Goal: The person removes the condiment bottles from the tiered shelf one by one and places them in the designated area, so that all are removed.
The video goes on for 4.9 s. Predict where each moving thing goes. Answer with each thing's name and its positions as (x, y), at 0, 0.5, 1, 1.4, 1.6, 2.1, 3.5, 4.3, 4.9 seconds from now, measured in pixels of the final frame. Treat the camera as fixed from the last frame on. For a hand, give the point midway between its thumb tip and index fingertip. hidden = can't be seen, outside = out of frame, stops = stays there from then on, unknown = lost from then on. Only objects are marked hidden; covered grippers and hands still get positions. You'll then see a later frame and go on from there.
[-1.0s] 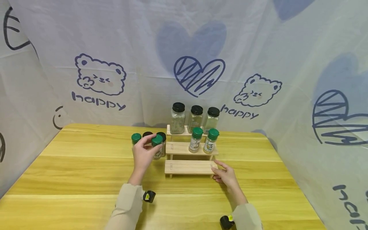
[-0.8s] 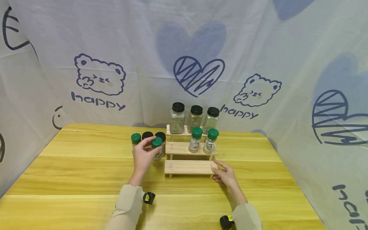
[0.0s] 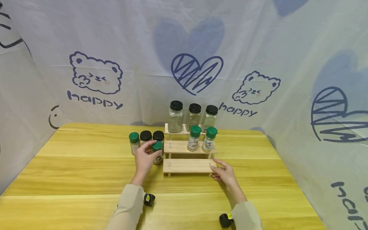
left hand: (159, 144) (160, 145) (159, 145) (158, 144) (158, 145) (162, 146) (188, 134) (196, 129) (195, 130)

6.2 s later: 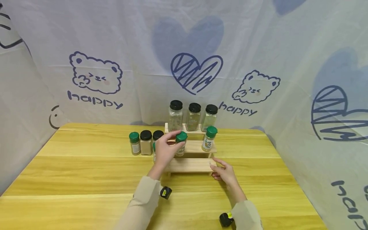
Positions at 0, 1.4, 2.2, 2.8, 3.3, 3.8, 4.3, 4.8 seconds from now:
small green-capped spice bottle: (181, 144) (154, 151) (146, 151) stops
left hand: (182, 135) (154, 143) (147, 142) (148, 144) (147, 144) (145, 144) (143, 145) (146, 146)

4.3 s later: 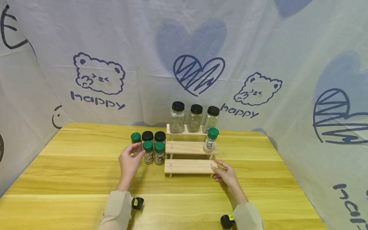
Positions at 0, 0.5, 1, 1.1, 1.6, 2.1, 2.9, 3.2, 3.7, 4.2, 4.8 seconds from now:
left hand: (144, 145) (148, 146) (159, 148) (162, 148) (174, 147) (185, 144) (201, 135) (207, 131) (213, 130) stops

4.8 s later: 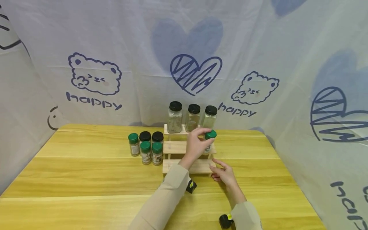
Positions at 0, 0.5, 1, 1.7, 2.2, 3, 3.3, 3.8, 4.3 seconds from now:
small green-capped spice bottle: (209, 142) (203, 145) (196, 148) (182, 152) (169, 155) (149, 153) (143, 152) (135, 152) (134, 153)
left hand: (210, 133) (205, 136) (199, 139) (184, 144) (171, 146) (151, 144) (145, 144) (136, 143) (136, 142)

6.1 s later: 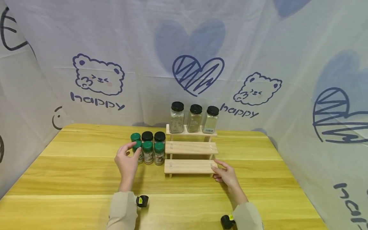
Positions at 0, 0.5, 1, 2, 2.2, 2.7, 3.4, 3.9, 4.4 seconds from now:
left hand: (140, 143) (146, 141) (158, 137) (171, 119) (173, 115) (177, 107) (179, 107) (178, 109) (176, 111)

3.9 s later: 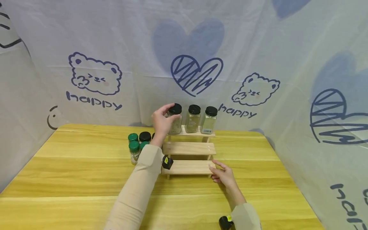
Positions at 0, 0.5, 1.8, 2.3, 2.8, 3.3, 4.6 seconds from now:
large glass jar with black lid: (175, 119) (174, 122) (162, 141) (158, 149) (157, 155) (154, 159) (155, 164)
left hand: (177, 109) (174, 112) (163, 130) (159, 138) (157, 144) (155, 150) (156, 155)

